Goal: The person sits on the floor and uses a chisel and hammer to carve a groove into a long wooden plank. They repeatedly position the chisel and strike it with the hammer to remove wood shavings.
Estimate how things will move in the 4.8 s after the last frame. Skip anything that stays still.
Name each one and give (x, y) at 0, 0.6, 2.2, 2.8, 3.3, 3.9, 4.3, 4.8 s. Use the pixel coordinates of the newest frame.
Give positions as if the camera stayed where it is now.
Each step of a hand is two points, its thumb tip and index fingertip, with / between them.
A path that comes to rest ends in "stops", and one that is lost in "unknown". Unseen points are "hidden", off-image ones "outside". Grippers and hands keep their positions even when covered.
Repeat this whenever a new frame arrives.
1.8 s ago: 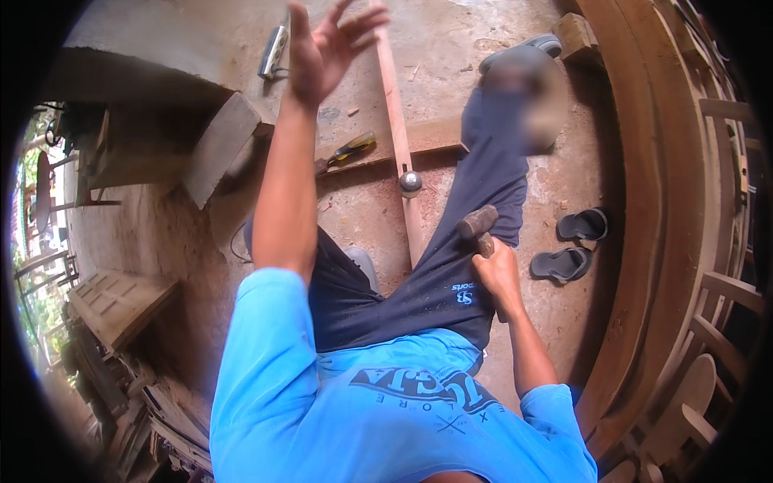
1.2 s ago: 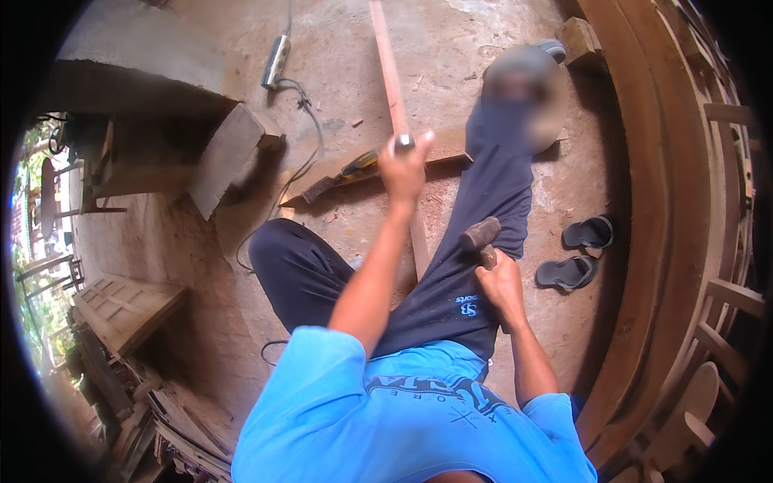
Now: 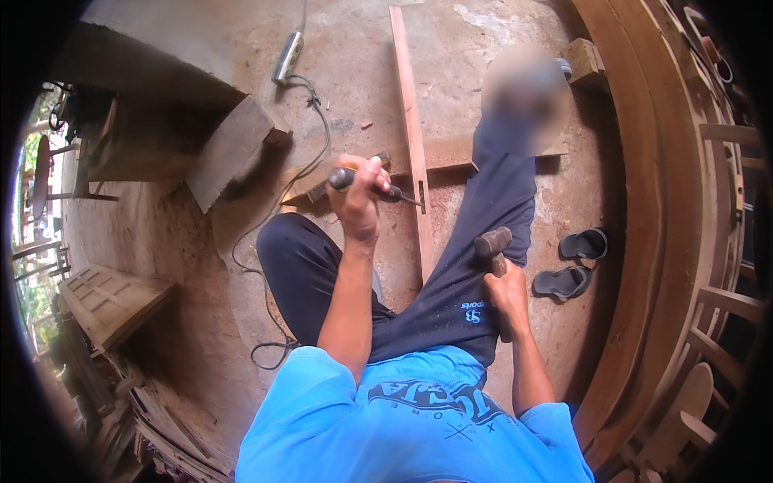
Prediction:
short sledge hammer with wooden handle: (495, 251) (528, 207) (451, 206) (487, 252) (491, 251) (497, 251) (551, 208) (440, 98)
narrow chisel with black and yellow handle: (372, 187) (416, 190) (426, 178) (413, 161) (388, 189) (398, 153) (420, 152) (422, 156)
left hand: (374, 158)/(369, 167) (442, 191)/(429, 198) (454, 190)/(438, 186) (445, 154)/(432, 165) (446, 160)/(429, 161) (414, 131)/(407, 143) (441, 144)/(432, 153) (443, 152)/(436, 151)
right hand: (491, 274)/(492, 273) (513, 242)/(517, 240) (470, 211)/(476, 195) (483, 278)/(486, 275) (485, 275)/(488, 275) (489, 277)/(493, 276) (526, 236)/(535, 236) (472, 159)/(482, 152)

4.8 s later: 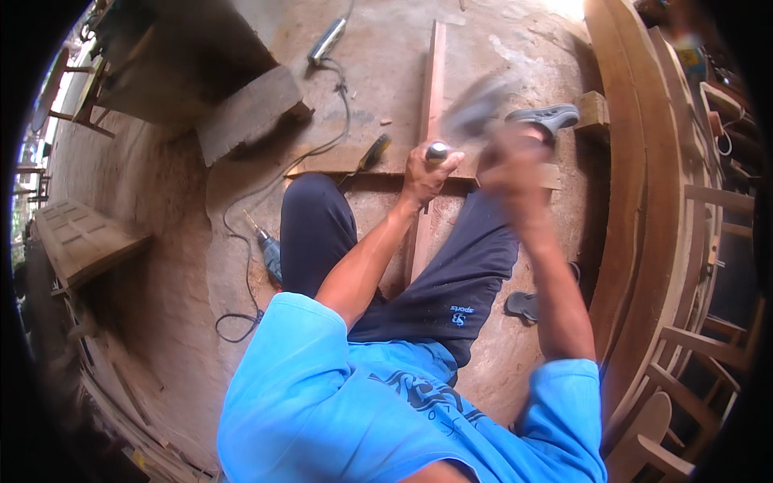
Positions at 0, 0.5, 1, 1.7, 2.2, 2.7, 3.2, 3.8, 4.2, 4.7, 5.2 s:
short sledge hammer with wooden handle: (481, 111) (681, 48) (601, 39) (480, 267) (481, 262) (472, 251) (478, 250) (479, 254) stops
narrow chisel with black and yellow handle: (434, 162) (437, 152) (441, 155) (423, 172) (436, 163) (433, 162) (426, 226) (416, 131) (380, 197) (382, 211) (381, 212)
left hand: (460, 159)/(453, 157) (463, 144)/(453, 150) (467, 157)/(455, 160) (446, 171)/(437, 175) (458, 160)/(445, 167) (459, 162)/(445, 161) (459, 209)/(449, 207) (450, 134)/(437, 142) (390, 167)/(371, 170) (394, 192)/(377, 191) (395, 193)/(377, 192)
right hand: (495, 167)/(503, 163) (648, 13)/(641, 19) (577, 48)/(577, 58) (474, 287)/(477, 282) (473, 283)/(477, 281) (464, 274)/(467, 273) (470, 273)/(472, 274) stops

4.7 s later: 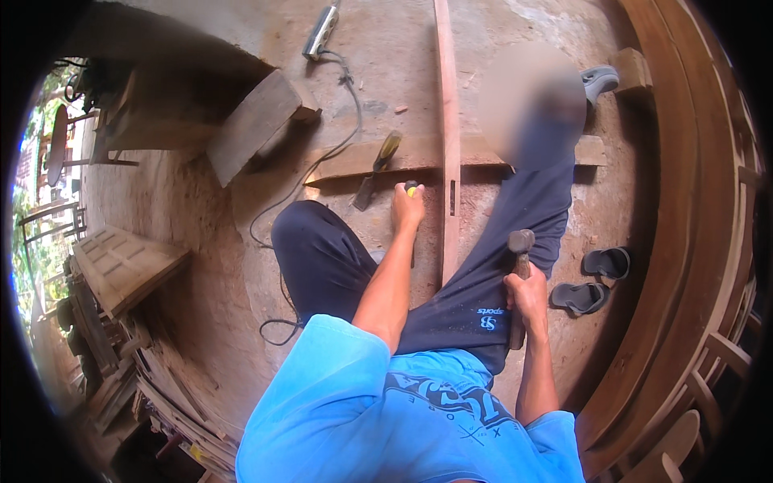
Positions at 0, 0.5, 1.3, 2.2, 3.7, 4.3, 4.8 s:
short sledge hammer with wooden handle: (522, 251) (521, 251) (520, 251) (528, 250) (519, 305) (483, 200) (724, 310)
narrow chisel with black and yellow handle: (412, 205) (411, 207) (409, 166) (458, 217) (446, 179) (452, 161) (456, 147)
left hand: (422, 184)/(405, 184) (423, 185)/(405, 185) (417, 134)/(405, 128) (490, 227)/(473, 219) (482, 182)/(466, 186) (489, 199)/(483, 192) (490, 154)/(477, 162)
right hand: (509, 277)/(513, 278) (508, 278)/(512, 279) (507, 277)/(513, 279) (516, 276)/(522, 278) (501, 324)/(505, 326) (497, 240)/(509, 226) (648, 303)/(671, 311)

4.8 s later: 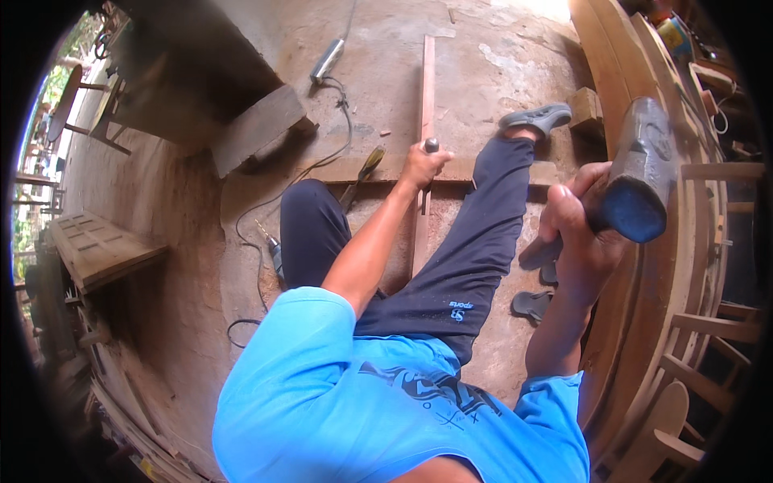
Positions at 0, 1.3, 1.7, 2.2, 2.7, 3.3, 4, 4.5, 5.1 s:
short sledge hammer with wooden handle: (630, 181) (474, 273) (480, 269) (480, 263) stops
narrow chisel with black and yellow handle: (430, 155) (417, 248) (415, 250) (425, 246) (422, 256) (426, 247) (380, 202) (377, 222) (383, 233)
wide chisel with olive-yellow handle: (364, 174) (364, 174) (364, 174) (364, 174) (364, 174) (364, 174) (364, 174) (364, 174) (377, 135)
left hand: (456, 161)/(446, 167) (443, 235)/(435, 232) (448, 234)/(441, 232) (451, 226)/(443, 220) (432, 282)/(435, 279) (432, 246)/(432, 244) (395, 191)/(380, 196) (392, 212)/(375, 213) (382, 146)/(366, 149)
right hand: (567, 191)/(587, 194) (467, 292)/(471, 292) (471, 289)/(474, 288) (469, 285)/(472, 286) (468, 288)/(471, 288) (469, 286)/(473, 287) stops

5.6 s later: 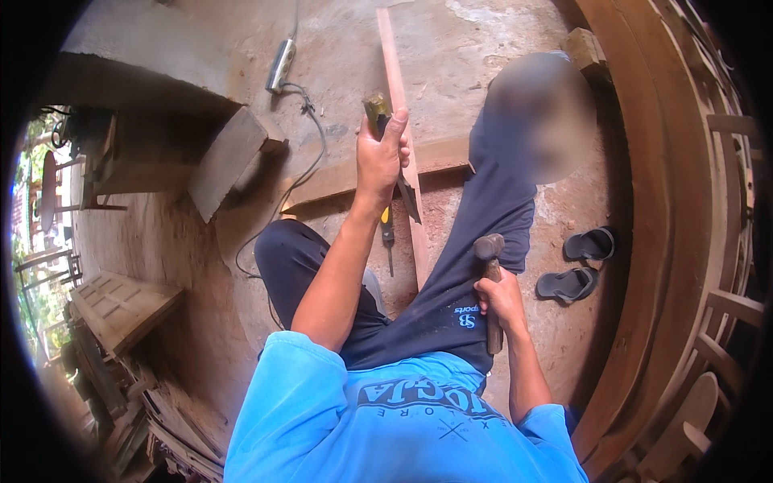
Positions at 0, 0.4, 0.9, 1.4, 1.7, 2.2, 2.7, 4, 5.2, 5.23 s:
short sledge hammer with wooden handle: (490, 257) (488, 256) (489, 257) (562, 202) (436, 213) (553, 217) (436, 200) (485, 285) (400, 209) (403, 203)
wide chisel with olive-yellow handle: (389, 151) (394, 149) (417, 169) (423, 200) (426, 196) (431, 189) hidden (356, 156) hidden hidden
left hand: (399, 110)/(396, 122) (411, 123)/(396, 121) (451, 171)/(436, 175) (452, 207)/(437, 204) (434, 213)/(444, 192) (457, 195)/(442, 195) (429, 200)/(432, 188) (399, 146)/(370, 143) (423, 198)/(420, 184) (423, 197)/(420, 183)
right hand: (478, 284)/(485, 282) (476, 283)/(482, 281) (477, 284)/(483, 283) (515, 261)/(525, 246) (457, 247)/(465, 231) (517, 268)/(522, 231) (454, 255)/(463, 224) (481, 310)/(486, 302) (425, 232)/(438, 210) (428, 231)/(440, 209)

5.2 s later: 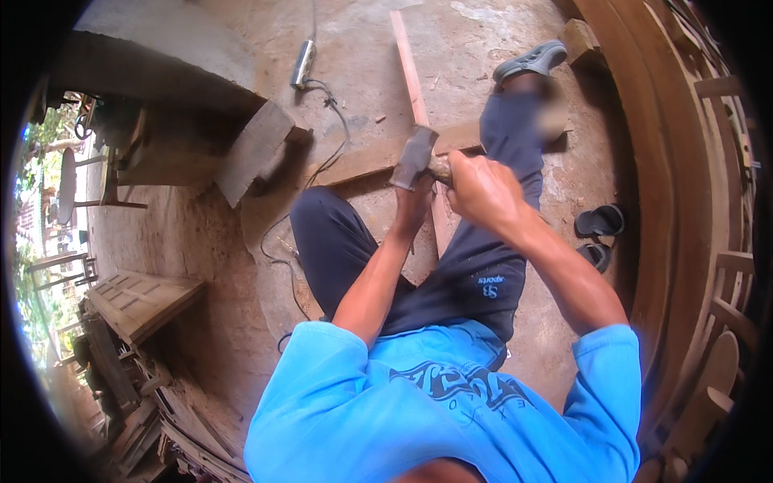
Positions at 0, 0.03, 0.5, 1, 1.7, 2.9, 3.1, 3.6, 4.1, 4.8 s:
short sledge hammer with wooden handle: (422, 162) (424, 159) (431, 166) (544, 97) (503, 254) (491, 162) (451, 110) (399, 115) (431, 114) (508, 228)
wide chisel with olive-yellow handle: hidden hidden hidden (433, 167) (437, 224) (408, 175) (400, 180) (418, 181) (430, 180) (426, 142)
left hand: (440, 167)/(437, 156) (441, 166)/(437, 155) (441, 170)/(439, 155) (459, 169)/(448, 164) (462, 215)/(447, 213) (439, 167)/(426, 172) (429, 171)/(420, 171) (441, 171)/(433, 165) (452, 175)/(445, 165) (461, 135)/(446, 143)
right hand: (444, 181)/(454, 162) (447, 182)/(456, 163) (455, 180)/(463, 160) (482, 164)/(494, 152) (500, 277)/(504, 275) (491, 202)/(497, 189) (458, 162)/(463, 140) (433, 163)/(444, 145) (463, 172)/(466, 151) (503, 254)/(507, 248)

